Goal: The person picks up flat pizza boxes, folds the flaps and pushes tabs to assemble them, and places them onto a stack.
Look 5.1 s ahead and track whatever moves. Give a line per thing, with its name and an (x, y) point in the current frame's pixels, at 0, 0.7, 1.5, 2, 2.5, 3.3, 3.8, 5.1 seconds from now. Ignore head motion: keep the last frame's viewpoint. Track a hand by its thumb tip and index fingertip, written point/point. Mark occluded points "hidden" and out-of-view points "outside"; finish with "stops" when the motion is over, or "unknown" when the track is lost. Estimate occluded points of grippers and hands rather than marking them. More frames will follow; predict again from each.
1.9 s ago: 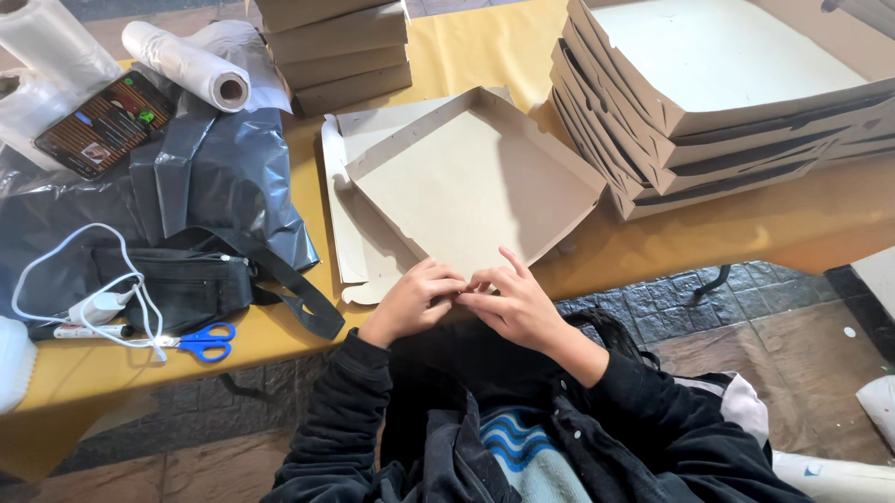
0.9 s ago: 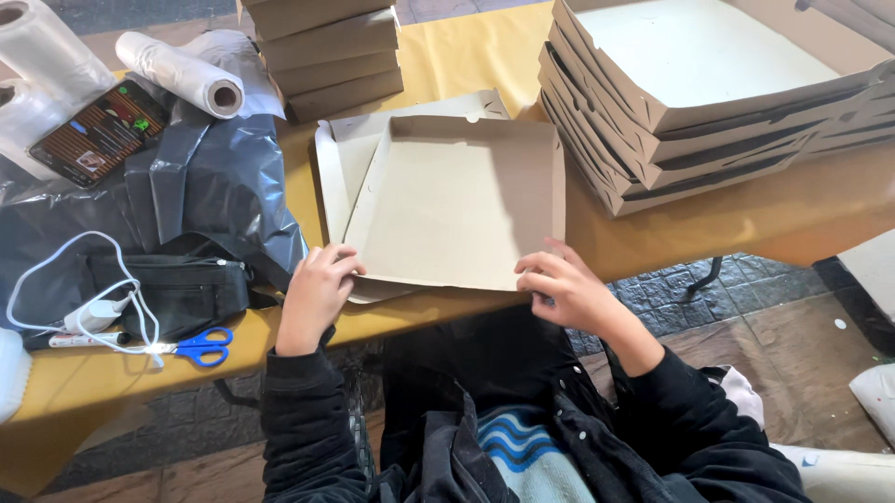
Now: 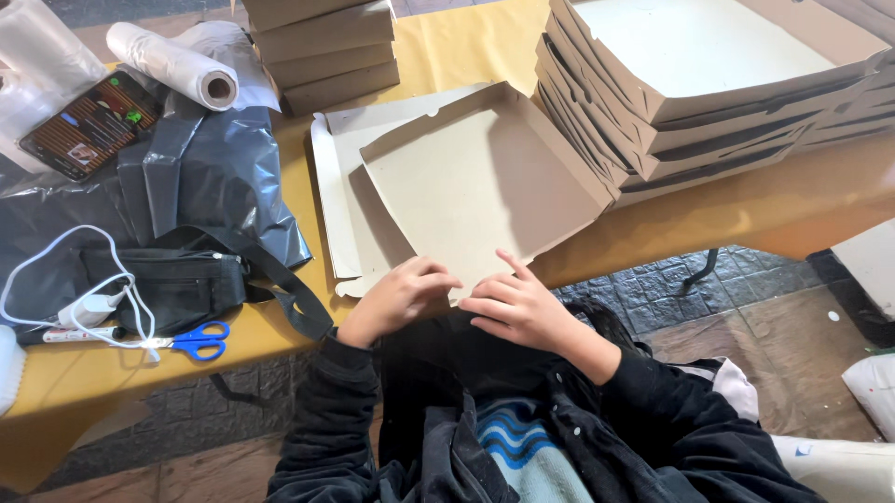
cardboard pizza box tray: (484, 189) (484, 183) (459, 166) (437, 59) outside (719, 11) (711, 26) (706, 50)
cardboard pizza box tray: (361, 203) (361, 203) (361, 203) (361, 203) (361, 203) (361, 203) (361, 203) (443, 184)
left hand: (447, 293)/(460, 284) (440, 306)/(458, 278) (412, 267)/(403, 256) (433, 204)/(414, 193) (620, 93)/(608, 76) (687, 73)/(679, 59) (689, 89)/(672, 90) (466, 237)/(465, 237)
right hand: (471, 315)/(466, 304) (452, 292)/(443, 287) (499, 272)/(492, 258) (527, 254)/(526, 236) (530, 241)/(528, 227) (533, 239)/(543, 238) (534, 241)/(534, 236) (568, 226)/(560, 213)

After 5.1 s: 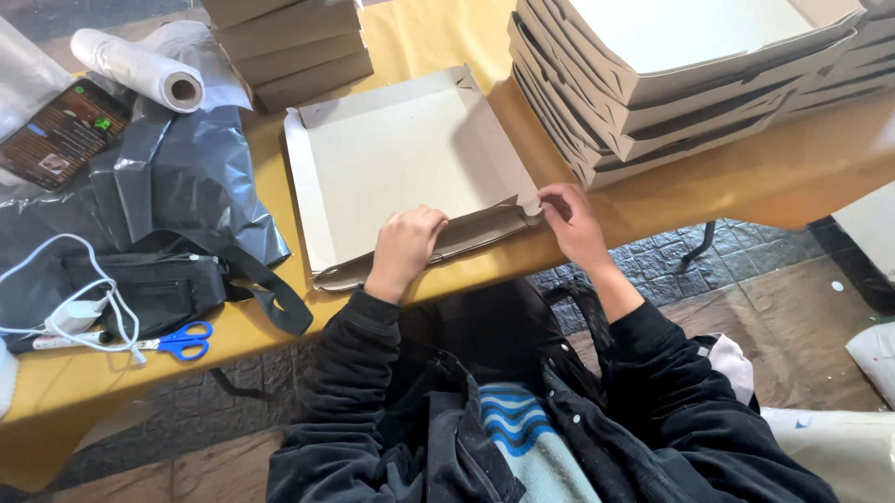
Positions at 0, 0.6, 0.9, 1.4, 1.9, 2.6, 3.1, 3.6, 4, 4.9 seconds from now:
cardboard pizza box tray: (406, 170) (389, 179) (386, 174) (381, 174) (365, 183) (366, 210) (380, 204) (385, 201) (389, 196) (392, 186)
left hand: (445, 224)/(445, 223) (450, 230)/(449, 231) (455, 233)/(454, 234) (419, 259)/(418, 247) (348, 277)/(352, 275) (443, 317)/(434, 303) (404, 307)/(409, 298) (410, 297)/(411, 293) (412, 290)/(411, 285) (428, 280)/(422, 264)
right hand: (546, 207)/(538, 194) (521, 202)/(528, 195) (513, 210)/(521, 203) (516, 207)/(516, 202) (520, 216)/(516, 208) (543, 209)/(527, 188) (431, 316)/(426, 311) (442, 323)/(437, 327) (437, 319)/(433, 320) (428, 306)/(429, 281)

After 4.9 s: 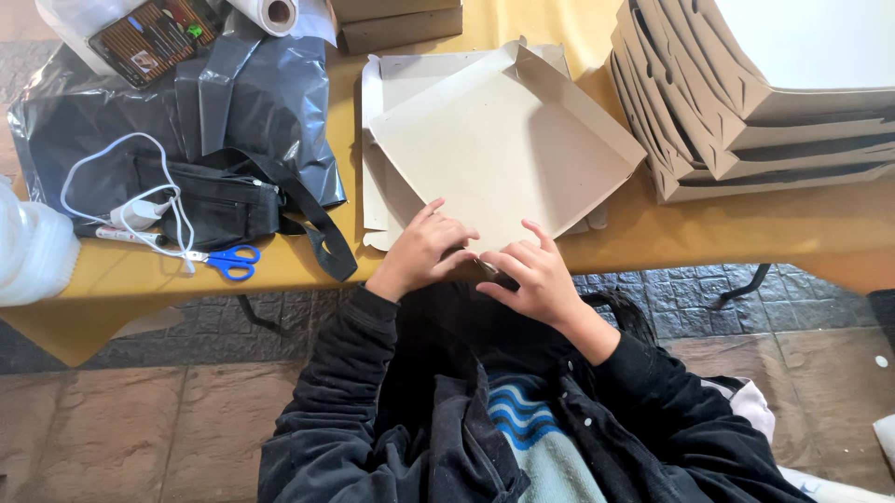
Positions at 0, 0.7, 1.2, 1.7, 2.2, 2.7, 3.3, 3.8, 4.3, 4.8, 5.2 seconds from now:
cardboard pizza box tray: (506, 151) (503, 163) (513, 165) (514, 160) (515, 156) (504, 167) (519, 167) (538, 164) (541, 161) stops
left hand: (479, 257)/(475, 240) (388, 231)/(395, 233) (466, 276)/(464, 274) (472, 267)/(479, 253) (484, 267)/(486, 258) (448, 245)/(456, 238) (398, 232)/(405, 239) (469, 272)/(471, 275) (486, 279)/(497, 263) (473, 279)/(501, 259) (483, 278)/(486, 261)
right hand: (476, 282)/(483, 259) (575, 265)/(572, 256) (572, 245)/(560, 218) (497, 293)/(492, 279) (494, 276)/(491, 266) (499, 293)/(498, 265) (582, 265)/(579, 256) (587, 243)/(574, 233) (494, 295)/(490, 286) (487, 279)/(488, 274) (484, 266)/(496, 253)

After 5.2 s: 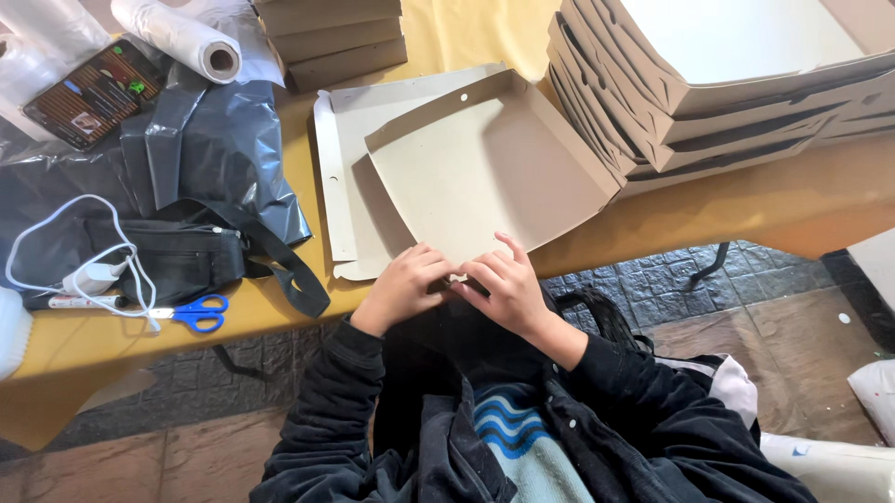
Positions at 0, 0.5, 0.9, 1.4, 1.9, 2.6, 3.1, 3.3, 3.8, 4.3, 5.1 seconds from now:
cardboard pizza box tray: (489, 170) (438, 135) (504, 47) outside outside (752, 15) stops
cardboard pizza box tray: (355, 190) (355, 190) (355, 190) (355, 190) (355, 190) (355, 190) (443, 162) (442, 163) stops
left hand: (455, 295)/(455, 278) (414, 252)/(404, 245) (467, 197)/(455, 187) (674, 86)/(678, 72) (722, 58)/(722, 41) (588, 161)/(599, 120) (480, 255)/(481, 229) (479, 240)/(480, 235) (479, 230)/(477, 232) (485, 239)/(487, 239) (380, 279)/(394, 270)
right hand: (453, 283)/(462, 268) (542, 226)/(552, 212) (549, 215)/(555, 201) (546, 215)/(546, 206) (551, 219)/(559, 220) (544, 217)/(546, 211) (567, 209)/(558, 202) (577, 210)/(564, 202) (566, 210)/(564, 205) (547, 223)/(549, 216) (567, 212)/(560, 203)

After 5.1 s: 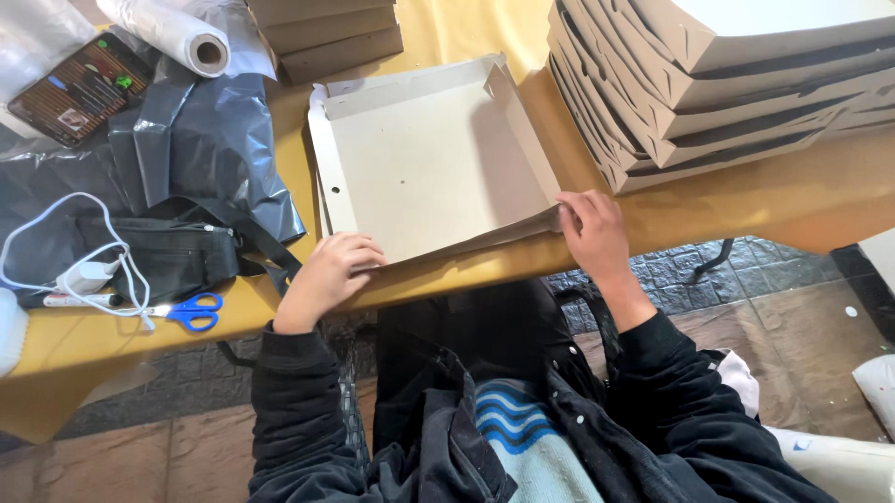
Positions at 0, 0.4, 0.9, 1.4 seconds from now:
left hand: (373, 277)/(387, 268) (367, 282)/(383, 285) (427, 297)/(440, 295) (430, 282)/(443, 269)
right hand: (563, 208)/(556, 199) (568, 209)/(561, 193) (534, 221)/(535, 191) (450, 291)/(437, 288)

